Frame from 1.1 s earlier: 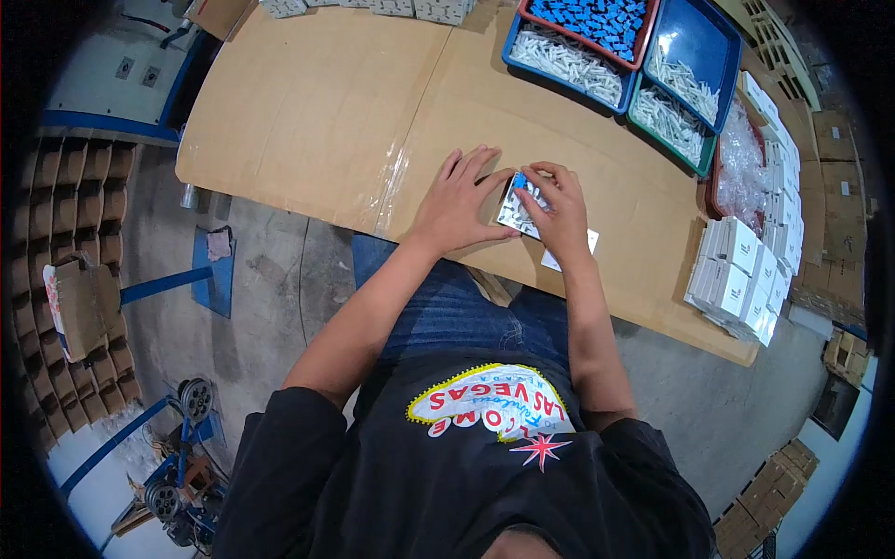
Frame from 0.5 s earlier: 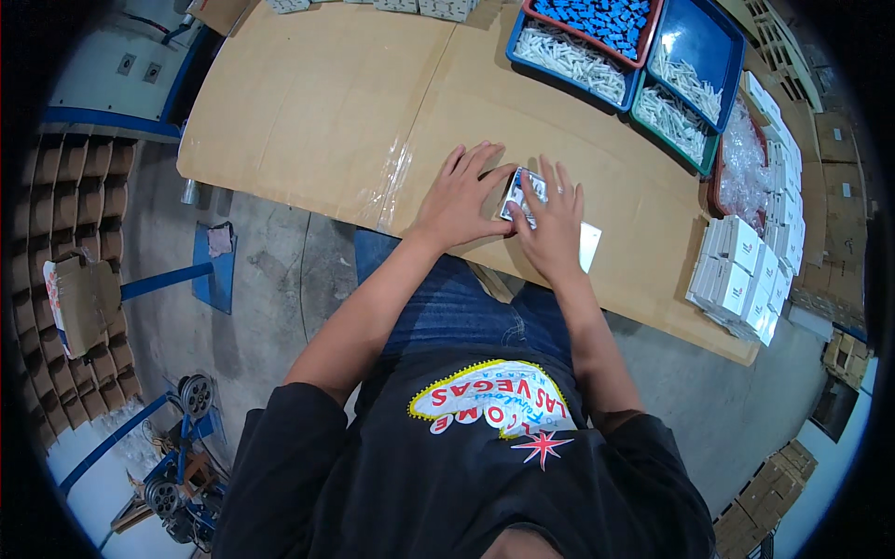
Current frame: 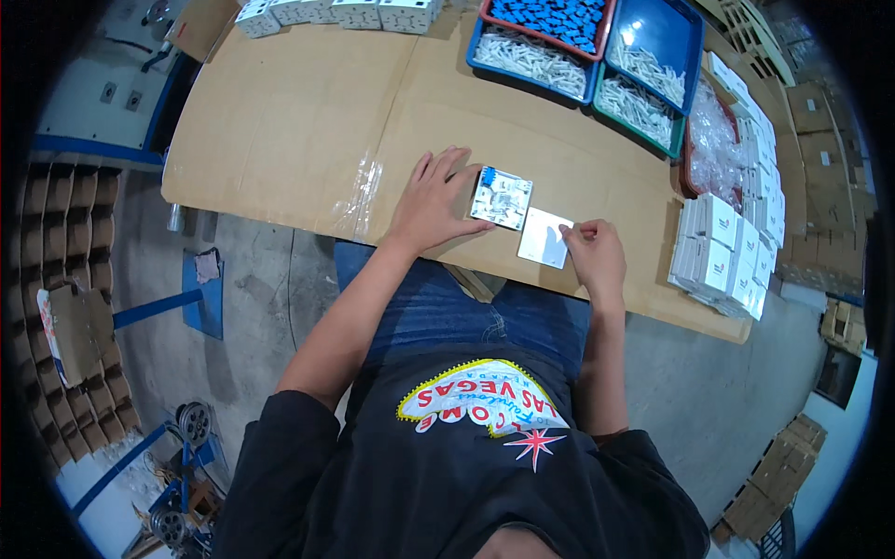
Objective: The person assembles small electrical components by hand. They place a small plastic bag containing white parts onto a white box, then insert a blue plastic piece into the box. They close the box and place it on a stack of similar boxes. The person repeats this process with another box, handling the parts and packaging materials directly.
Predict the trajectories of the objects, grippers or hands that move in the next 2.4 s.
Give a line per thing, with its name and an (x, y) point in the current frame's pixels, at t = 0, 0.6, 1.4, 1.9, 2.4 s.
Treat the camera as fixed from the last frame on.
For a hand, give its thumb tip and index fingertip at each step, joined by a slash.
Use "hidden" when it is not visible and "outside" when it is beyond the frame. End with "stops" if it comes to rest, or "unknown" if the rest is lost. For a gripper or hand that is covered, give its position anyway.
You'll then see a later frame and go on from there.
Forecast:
small open box of white parts: (501, 198) (474, 181) (491, 232) (486, 239) (486, 240)
white box lid: (545, 238) (581, 217) (531, 237) (505, 241) (504, 242)
small blue plastic piece: (488, 176) (465, 156) hidden hidden hidden
left hand: (489, 224)/(480, 166) (464, 183)/(456, 154) (469, 193)/(518, 203) (479, 201)/(513, 214) (480, 204)/(512, 217)
right hand: (562, 228)/(581, 225) (594, 214)/(578, 203) (510, 249)/(532, 197) (485, 265)/(496, 213) unknown

